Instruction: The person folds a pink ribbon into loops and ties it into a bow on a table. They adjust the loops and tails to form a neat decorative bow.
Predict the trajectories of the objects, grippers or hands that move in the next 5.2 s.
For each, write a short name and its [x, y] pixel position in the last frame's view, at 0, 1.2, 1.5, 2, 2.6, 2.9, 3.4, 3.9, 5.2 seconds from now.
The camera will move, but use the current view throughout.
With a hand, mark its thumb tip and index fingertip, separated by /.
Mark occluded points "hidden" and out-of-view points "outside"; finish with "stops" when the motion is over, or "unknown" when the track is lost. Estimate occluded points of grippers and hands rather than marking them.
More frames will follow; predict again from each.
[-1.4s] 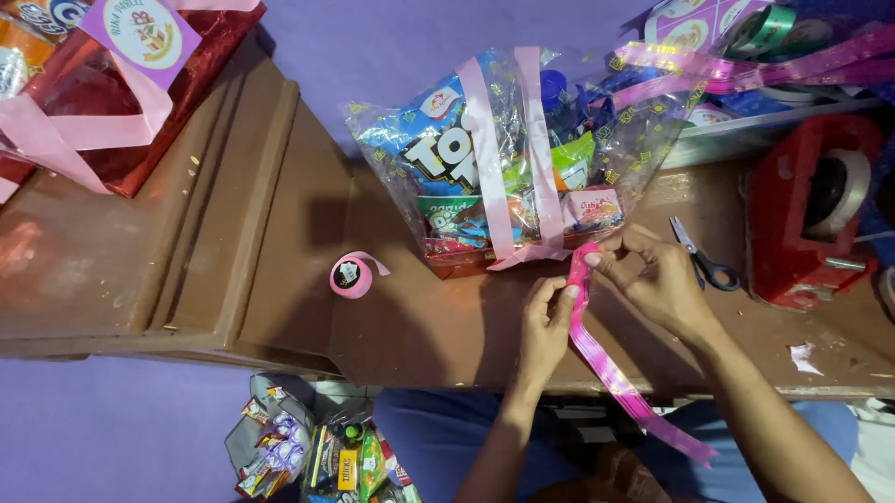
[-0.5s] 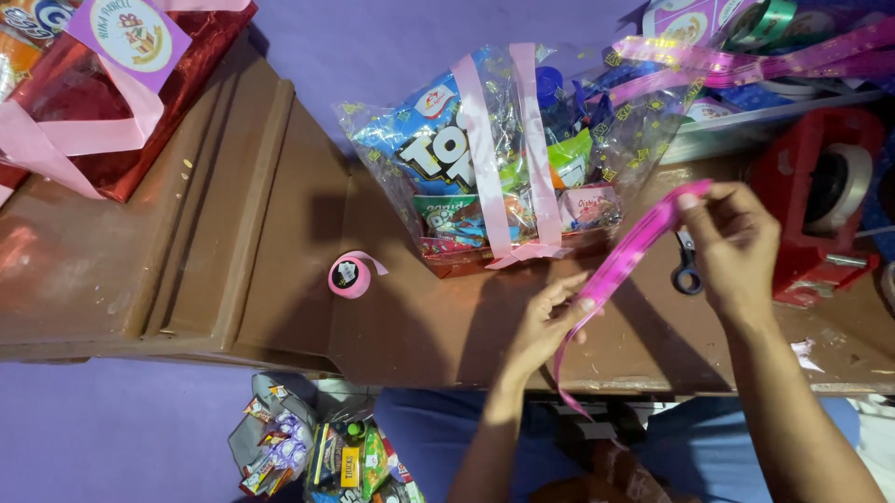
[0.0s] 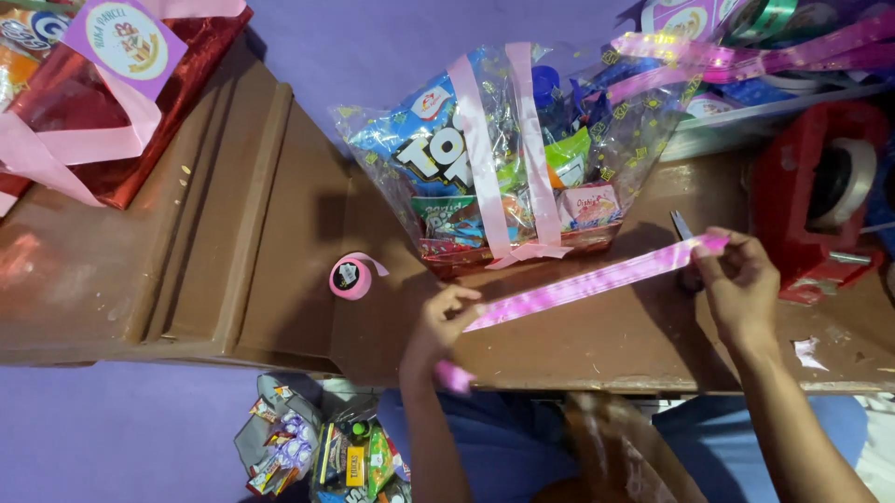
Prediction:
bright pink pull-bow ribbon: [576, 288] [521, 305] [524, 303] [528, 300] [525, 299] stops
left hand: [482, 309]/[481, 299] [616, 306]/[612, 275] [659, 296]/[660, 275] [669, 303]/[666, 278] [652, 286]/[656, 281] [673, 304]/[658, 272] [650, 284]/[650, 279] [650, 286]/[653, 283] [646, 285]/[646, 281]
right hand: [702, 249]/[712, 233] [677, 282]/[674, 282] [690, 274]/[676, 275] [701, 288]/[700, 266] [678, 289]/[667, 282] [672, 280]/[664, 281] [670, 281]/[662, 273] [667, 285]/[663, 272] [667, 294]/[669, 289]

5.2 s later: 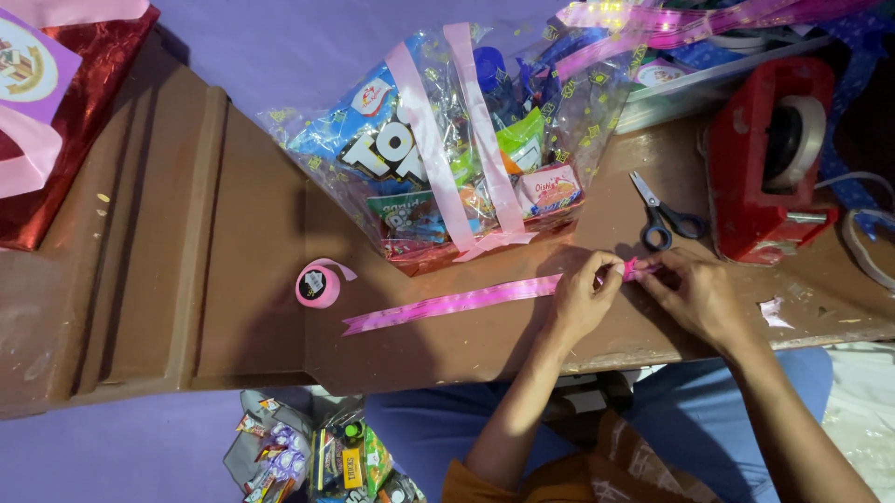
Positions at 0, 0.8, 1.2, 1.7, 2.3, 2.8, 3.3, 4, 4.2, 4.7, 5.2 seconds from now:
bright pink pull-bow ribbon: [492, 295] [496, 294] [509, 298] [539, 311] [576, 291] [517, 296] [500, 302] [531, 301] [523, 300] [535, 298] [533, 296]
left hand: [619, 269]/[618, 266] [622, 269]/[621, 244] [619, 266]/[621, 268] [645, 263]/[652, 253] [474, 275]/[469, 275] [409, 314]/[386, 307] [387, 317]/[346, 310] [459, 301]/[468, 290] [602, 291]/[602, 264] [666, 293]/[666, 266] [637, 278]/[650, 262]
right hand: [641, 276]/[642, 270] [645, 273]/[642, 267] [664, 266]/[658, 254] [608, 293]/[618, 308] [603, 312]/[590, 316] [627, 294]/[620, 293] [603, 295]/[617, 304] [672, 282]/[662, 276] [681, 271]/[669, 265] [710, 246]/[696, 250] [699, 266]/[692, 260]

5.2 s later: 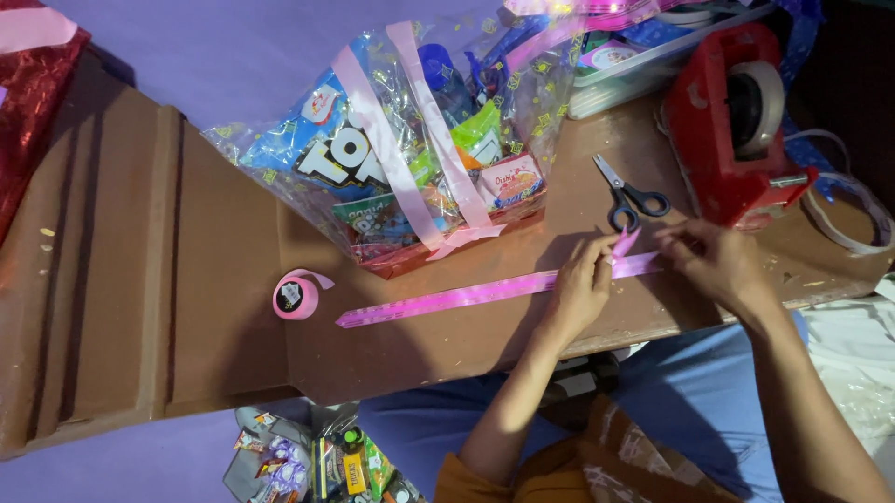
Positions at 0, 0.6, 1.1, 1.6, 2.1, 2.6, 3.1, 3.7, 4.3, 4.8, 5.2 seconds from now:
bright pink pull-bow ribbon: [506, 288] [487, 291] [488, 291] [490, 291] [495, 291] [500, 291] [508, 289] [532, 285] [506, 290] [495, 277] [483, 265]
left hand: [605, 261]/[617, 244] [573, 261]/[563, 235] [588, 308]/[580, 272] [592, 312]/[583, 269] [589, 310]/[583, 271] [588, 311]/[581, 270] [584, 309]/[576, 269] [525, 293]/[523, 262] [480, 285]/[466, 284] [438, 282]/[440, 283] [430, 267]/[422, 267]
right hand: [665, 244]/[658, 238] [611, 276]/[603, 266] [609, 289]/[614, 269] [616, 273]/[622, 268] [627, 273]/[629, 263] [640, 274]/[650, 274] [648, 274]/[650, 266] [650, 268]/[649, 261] [642, 276]/[639, 260] [643, 261]/[627, 255] [619, 237]/[610, 231]

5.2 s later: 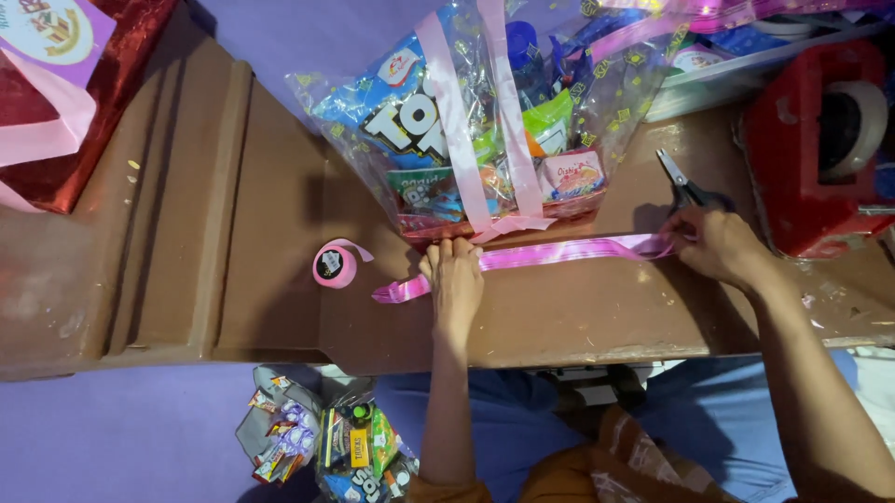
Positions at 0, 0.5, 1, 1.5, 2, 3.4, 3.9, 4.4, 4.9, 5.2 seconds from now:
bright pink pull-bow ribbon: [529, 256] [510, 270] [489, 271] [526, 289] [512, 295] [513, 293] [520, 290] stops
left hand: [476, 250]/[467, 250] [442, 264]/[438, 266] [448, 268]/[439, 269] [463, 287]/[445, 288] [452, 279]/[450, 287] [644, 315]/[624, 268] [638, 310]/[623, 268] [635, 310]/[621, 268] stops
right hand: [675, 245]/[666, 238] [665, 264]/[629, 264] [590, 272]/[583, 263] [658, 273]/[649, 257] [661, 272]/[648, 263] [662, 274]/[665, 266] [687, 268]/[695, 265] [724, 262]/[727, 251] [669, 275]/[668, 270] [669, 278]/[663, 274]

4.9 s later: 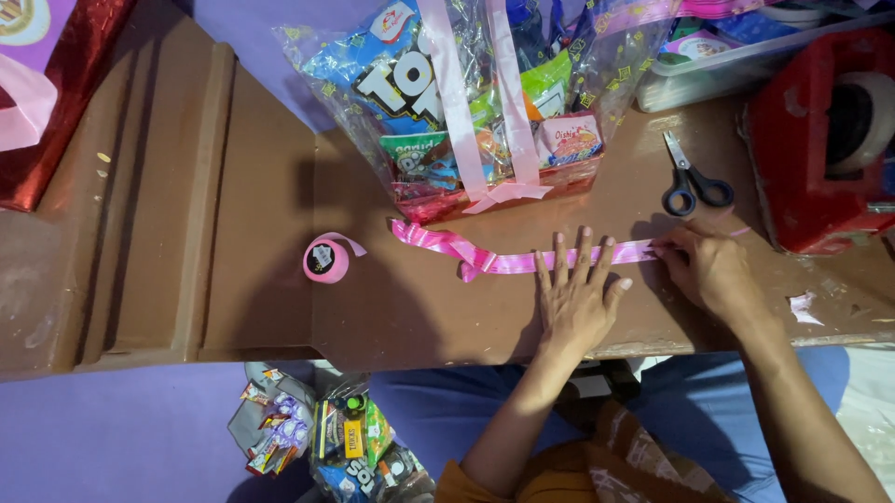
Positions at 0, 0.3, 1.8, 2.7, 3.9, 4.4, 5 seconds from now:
bright pink pull-bow ribbon: [506, 263] [507, 262] [524, 271] [526, 269] [532, 268] stops
right hand: [662, 250]/[661, 245] [662, 253]/[656, 249] [663, 252]/[659, 245] [671, 248]/[673, 241] [732, 235]/[712, 217] [663, 250]/[668, 240] [666, 251]/[666, 246]

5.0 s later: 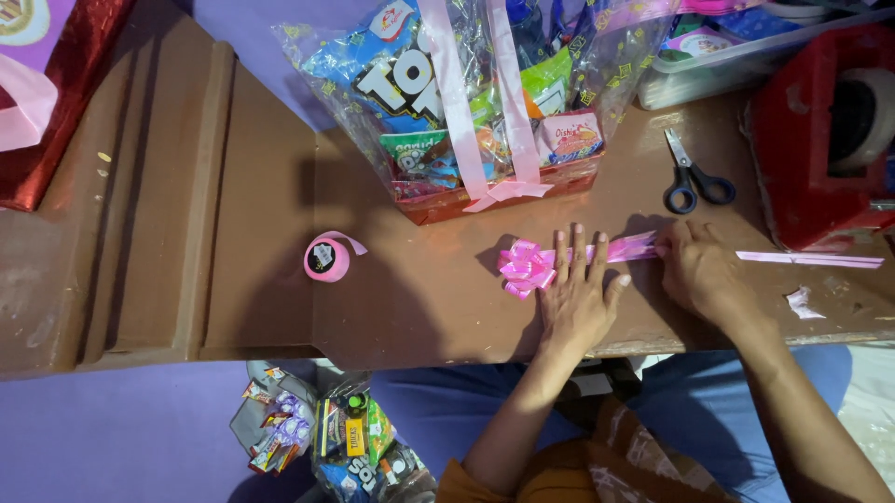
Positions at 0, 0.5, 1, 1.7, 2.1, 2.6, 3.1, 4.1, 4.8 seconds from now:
right hand: [667, 249]/[667, 244] [663, 262]/[659, 240] [664, 242]/[661, 231] [668, 236]/[677, 239] [704, 226]/[707, 224] [704, 226]/[712, 244] [667, 247]/[665, 235] [654, 232]/[666, 251] [666, 236]/[682, 255]

